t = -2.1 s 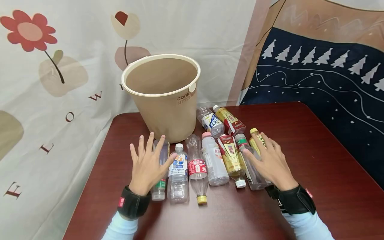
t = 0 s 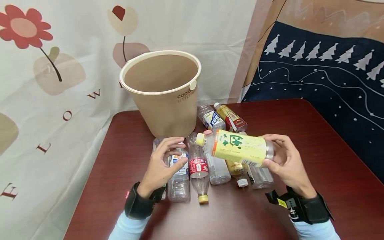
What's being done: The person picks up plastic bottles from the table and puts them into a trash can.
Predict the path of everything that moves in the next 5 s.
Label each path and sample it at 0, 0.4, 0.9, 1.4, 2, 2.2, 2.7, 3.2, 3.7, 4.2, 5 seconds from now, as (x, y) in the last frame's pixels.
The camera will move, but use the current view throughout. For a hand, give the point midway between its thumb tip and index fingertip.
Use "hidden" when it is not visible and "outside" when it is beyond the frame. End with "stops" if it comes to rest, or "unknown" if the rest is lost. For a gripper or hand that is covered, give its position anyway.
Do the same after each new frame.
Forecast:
yellow-label tea bottle with yellow cap: (239, 148) (217, 152) (208, 153) (209, 150) (191, 139) (178, 126) (143, 75) (146, 70) (153, 81) (154, 84) (161, 89)
clear bottle with green neck band and white label: (259, 175) (259, 175) (259, 175) (259, 175) (259, 175) (259, 175) (259, 175) (259, 175) (257, 163) (251, 161) (252, 158)
left hand: (186, 151) (181, 150) (178, 157) (179, 155) (161, 148) (147, 137) (107, 85) (121, 63) (145, 71) (152, 79) (153, 80)
right hand: (265, 151) (243, 150) (233, 147) (233, 144) (238, 138) (242, 142) (257, 152) (262, 160) (260, 167) (255, 169) (258, 171)

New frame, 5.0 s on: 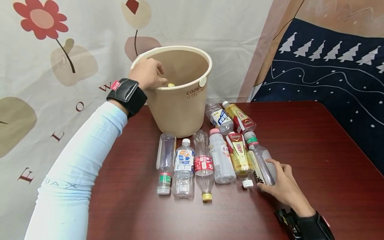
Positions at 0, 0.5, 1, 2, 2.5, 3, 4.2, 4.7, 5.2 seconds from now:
clear bottle with green neck band and white label: (262, 162) (268, 158) (281, 156) (249, 149) (233, 157) (220, 158) (217, 156) (212, 149) (205, 142)
left hand: (164, 76) (161, 71) (144, 74) (168, 134) (177, 144) (179, 150) (182, 154) (180, 153) (166, 147)
right hand: (265, 173) (279, 169) (296, 162) (280, 151) (265, 154) (255, 156) (250, 154) (247, 152) (258, 141)

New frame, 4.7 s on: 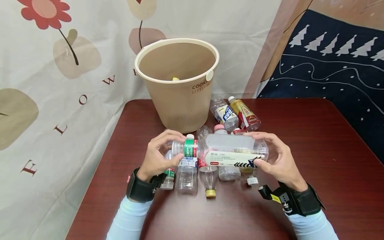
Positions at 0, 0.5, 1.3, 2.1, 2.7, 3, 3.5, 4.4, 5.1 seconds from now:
clear bottle with green neck band and white label: (224, 149) (212, 139) (180, 87) (167, 57) (169, 61) (169, 69) hidden hidden hidden
left hand: (185, 150) (170, 143) (138, 96) (138, 48) (151, 47) (160, 51) (167, 61) (160, 60) (158, 94)
right hand: (254, 150) (266, 139) (256, 125) (254, 125) (254, 125) (254, 124) (254, 125) (255, 122) (263, 119)

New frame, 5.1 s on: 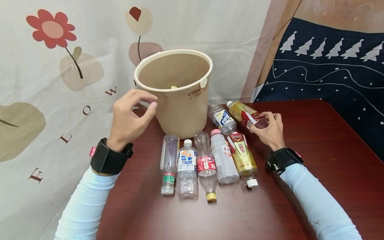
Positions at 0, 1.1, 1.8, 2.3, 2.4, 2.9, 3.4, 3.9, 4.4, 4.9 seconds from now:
red and gold label bottle with white cap: (247, 116) (232, 127) (224, 141) (220, 148) (220, 148) (220, 150) (219, 151) (217, 151) (197, 134) (174, 94)
left hand: (154, 101) (174, 130) (186, 137) (189, 149) (189, 151) (187, 155) (185, 156) (182, 155) (164, 142) (141, 106)
right hand: (258, 121) (258, 129) (253, 139) (249, 144) (249, 145) (248, 147) (247, 148) (249, 145) (252, 163) (254, 176)

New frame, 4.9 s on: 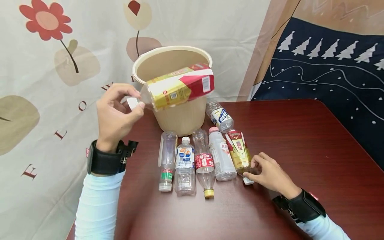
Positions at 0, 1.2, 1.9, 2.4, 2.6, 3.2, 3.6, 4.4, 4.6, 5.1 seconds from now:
red and gold label bottle with white cap: (176, 88) (162, 60) (169, 70) (156, 78) stops
red and gold label bottle with white cap: (239, 153) (239, 151) (243, 151) (244, 151) (244, 152) (247, 151) (250, 145) (253, 136) (252, 131) (237, 129)
left hand: (141, 101) (141, 53) (156, 63) (156, 62) (157, 63) (161, 69) (158, 74) (163, 126) (166, 133) (173, 138)
right hand: (252, 173) (251, 172) (253, 171) (252, 171) (252, 172) (255, 170) (263, 162) (272, 150) (274, 147) (266, 143)

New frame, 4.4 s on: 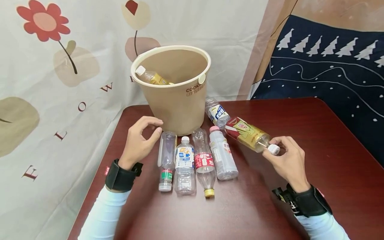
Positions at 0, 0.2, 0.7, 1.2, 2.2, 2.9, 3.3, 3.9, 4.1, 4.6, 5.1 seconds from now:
red and gold label bottle with white cap: (250, 135) (250, 131) (236, 130) (221, 138) (209, 150) (209, 149) (207, 149) (201, 146) (195, 143) (167, 110) (152, 69)
left hand: (162, 126) (165, 132) (172, 138) (181, 140) (186, 149) (185, 149) (184, 148) (177, 146) (170, 144) (141, 117) (132, 67)
right hand: (271, 148) (273, 145) (265, 142) (255, 147) (247, 154) (245, 152) (243, 152) (242, 149) (242, 150) (231, 163) (230, 164)

